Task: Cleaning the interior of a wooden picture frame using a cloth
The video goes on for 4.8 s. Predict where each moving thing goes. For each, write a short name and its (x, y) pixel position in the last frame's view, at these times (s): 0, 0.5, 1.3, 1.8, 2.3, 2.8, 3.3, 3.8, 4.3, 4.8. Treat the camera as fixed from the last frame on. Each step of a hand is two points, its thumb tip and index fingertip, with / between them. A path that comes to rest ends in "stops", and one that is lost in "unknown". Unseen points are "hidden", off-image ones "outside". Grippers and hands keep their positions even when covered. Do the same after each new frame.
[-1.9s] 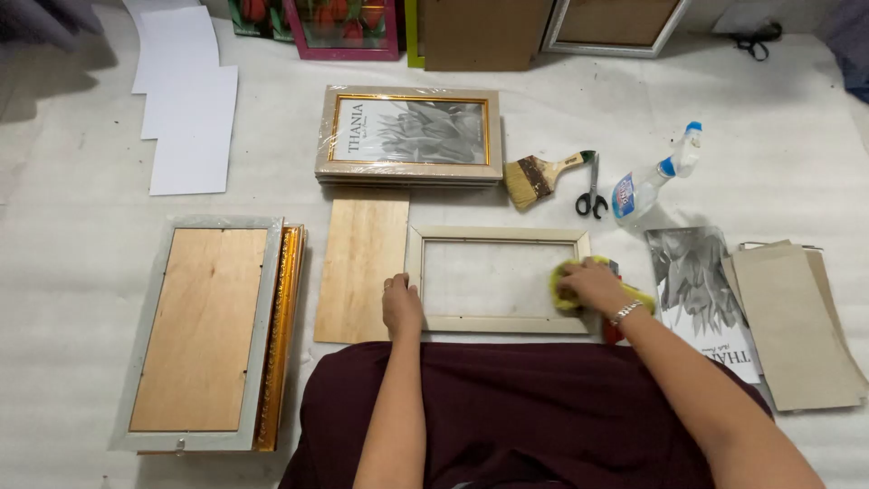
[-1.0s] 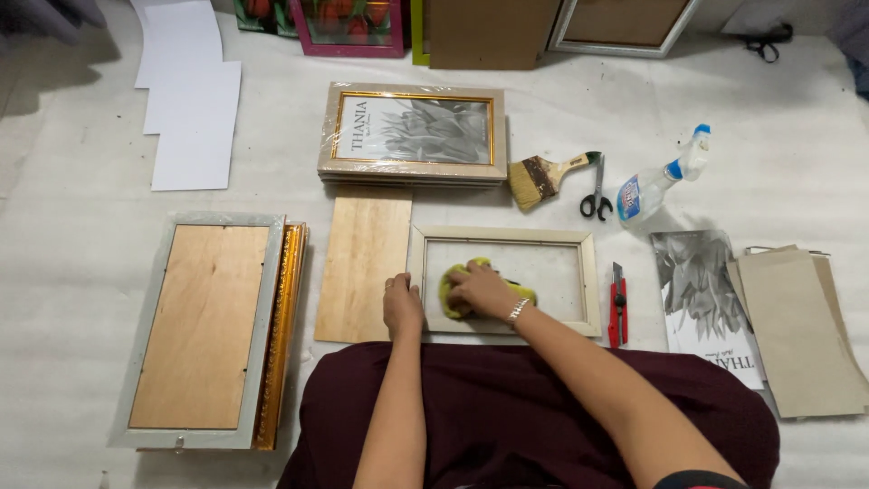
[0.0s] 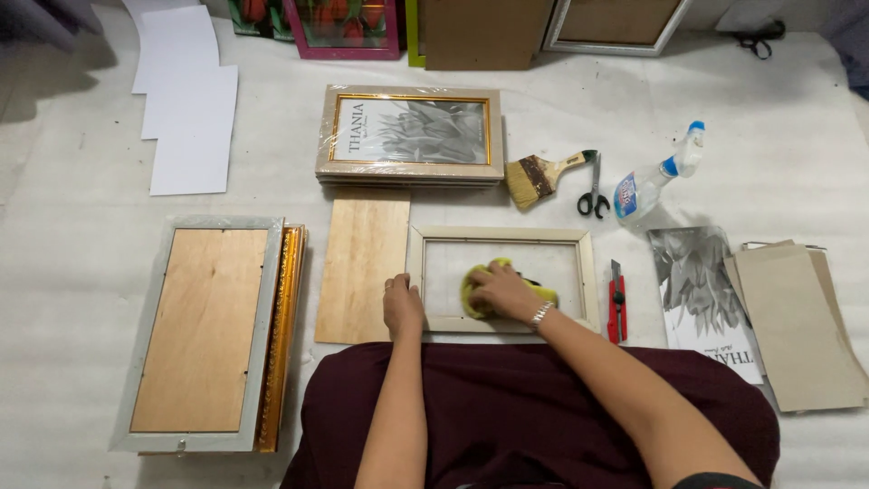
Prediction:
yellow cloth with black trim: (497, 289) (462, 296) (574, 299) (525, 296) (459, 293) (586, 295) (461, 286) (512, 282) (519, 274) (461, 269)
right hand: (478, 305)/(475, 301) (444, 311)/(442, 306) (560, 312)/(556, 312) (514, 316)/(510, 304) (445, 308)/(445, 298) (573, 299)/(562, 295) (450, 295)/(443, 286) (505, 285)/(491, 272) (516, 281)/(512, 266) (447, 284)/(443, 264)

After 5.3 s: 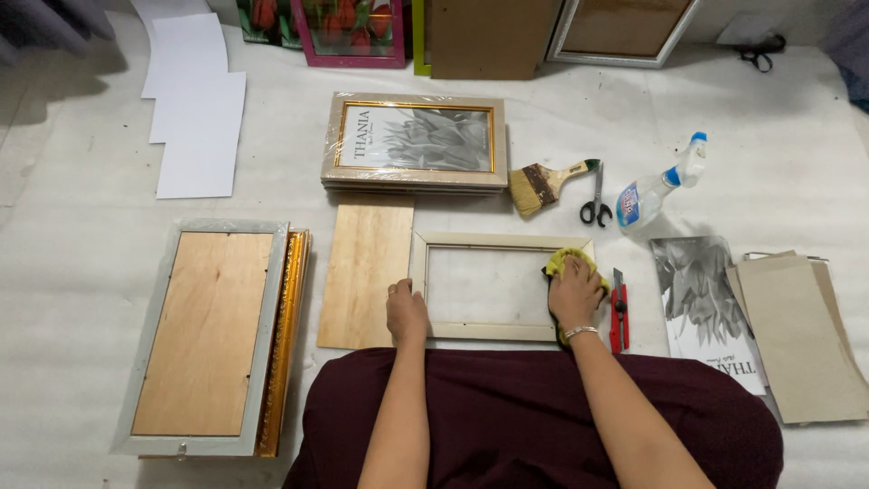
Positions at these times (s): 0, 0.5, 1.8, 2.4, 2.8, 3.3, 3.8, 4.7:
yellow cloth with black trim: (573, 280) (467, 289) (571, 284) (471, 275) (462, 274) (569, 284) (479, 278) (576, 296)
right hand: (555, 278)/(566, 259) (448, 294)/(441, 273) (563, 278)/(571, 260) (466, 280)/(466, 260) (454, 280)/(449, 261) (560, 278)/(571, 259) (470, 277)/(474, 255) (567, 294)/(565, 275)

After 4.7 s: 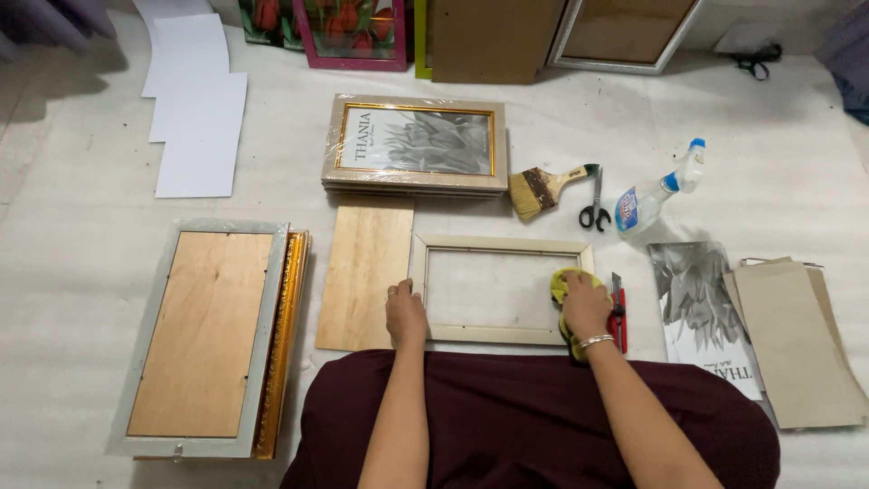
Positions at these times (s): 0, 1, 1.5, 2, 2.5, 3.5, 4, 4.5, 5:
yellow cloth with black trim: (577, 299) (552, 299) (501, 296) (483, 300) (588, 310) (516, 301) (561, 308) (456, 301) (483, 291)
left hand: (416, 295)/(412, 284) (417, 297)/(411, 286) (417, 297)/(412, 286) (418, 298)/(413, 286) (416, 298)/(411, 286) (417, 298)/(409, 285) (416, 298)/(409, 285) (415, 293)/(408, 284) (507, 309)/(480, 283)
right hand: (568, 297)/(566, 278) (547, 296)/(536, 286) (499, 300)/(488, 289) (479, 306)/(469, 301) (569, 312)/(563, 310) (507, 314)/(503, 312) (551, 312)/(544, 313) (431, 312)/(426, 299) (509, 280)/(499, 258)

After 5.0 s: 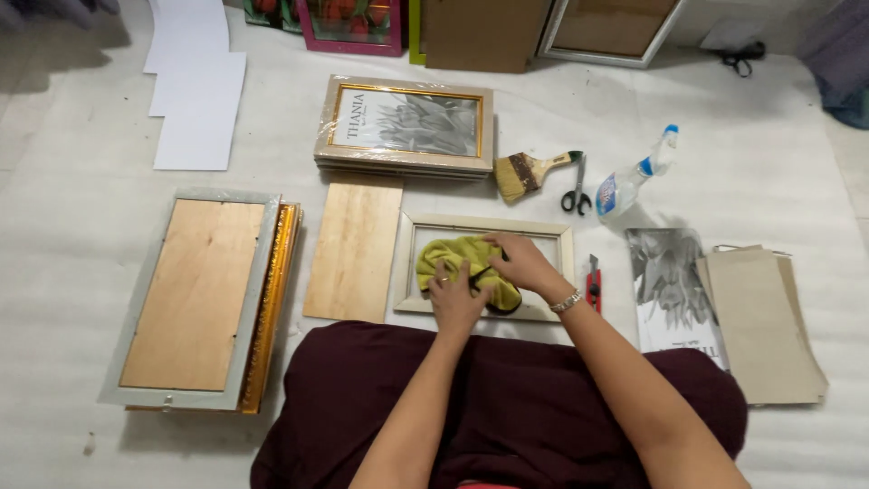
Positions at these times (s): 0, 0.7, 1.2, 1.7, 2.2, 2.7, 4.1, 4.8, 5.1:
yellow cloth with black trim: (467, 270) (439, 271) (460, 279) (463, 278) (411, 285) (430, 279) (398, 277) (512, 277) (429, 265)
left hand: (490, 288)/(465, 263) (443, 271)/(453, 258) (496, 313)/(474, 278) (480, 277)/(475, 258) (419, 283)/(433, 285) (451, 275)/(457, 281) (415, 271)/(425, 268) (524, 290)/(537, 277) (436, 263)/(444, 245)
right hand: (492, 259)/(484, 238) (565, 270)/(563, 262) (563, 278)/(554, 262) (559, 275)/(557, 261) (560, 274)/(552, 261) (561, 283)/(567, 270) (573, 278)/(574, 263) stops

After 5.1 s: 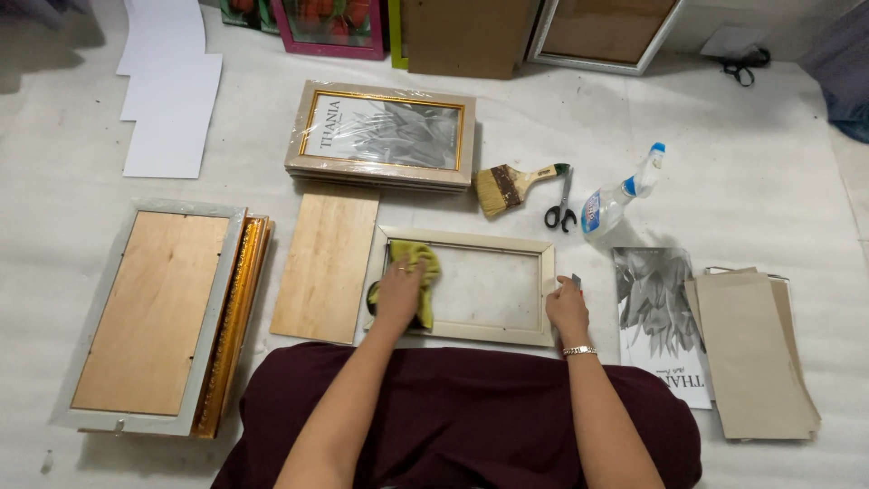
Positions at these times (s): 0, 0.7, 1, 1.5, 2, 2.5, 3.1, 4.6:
yellow cloth with black trim: (407, 283) (508, 295) (454, 284) (422, 282) (404, 274) (457, 280) (489, 289) (387, 296)
left hand: (415, 280)/(424, 262) (541, 307)/(537, 277) (463, 283)/(469, 266) (432, 282)/(424, 260) (414, 267)/(410, 249) (466, 272)/(460, 254) (497, 288)/(505, 270) (392, 295)/(401, 287)

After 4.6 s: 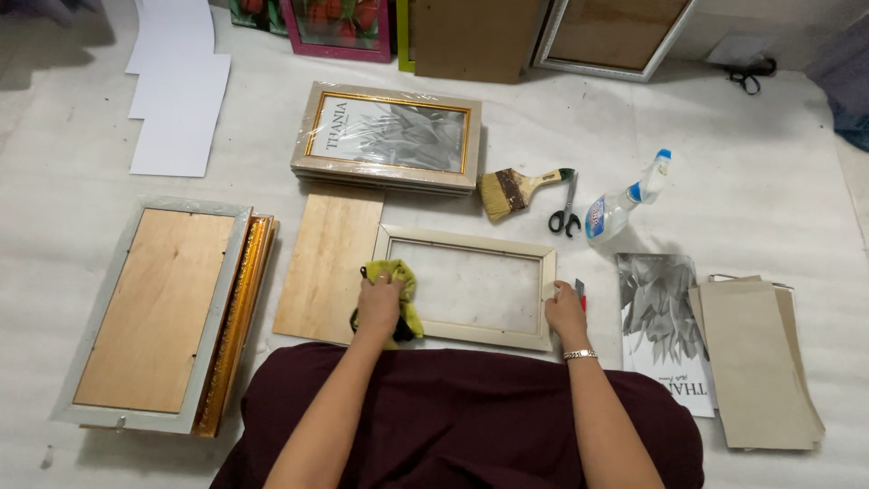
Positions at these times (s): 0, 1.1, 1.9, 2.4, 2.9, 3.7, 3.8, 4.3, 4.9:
yellow cloth with black trim: (388, 296) (382, 298) (510, 300) (399, 296) (445, 296) (398, 285) (407, 288) (477, 293) (407, 273)
left hand: (393, 295)/(403, 288) (390, 291)/(394, 291) (523, 306)/(526, 306) (406, 286)/(410, 288) (458, 291)/(462, 294) (403, 282)/(408, 272) (418, 277)/(422, 269) (487, 284)/(489, 267) (416, 260)/(408, 243)

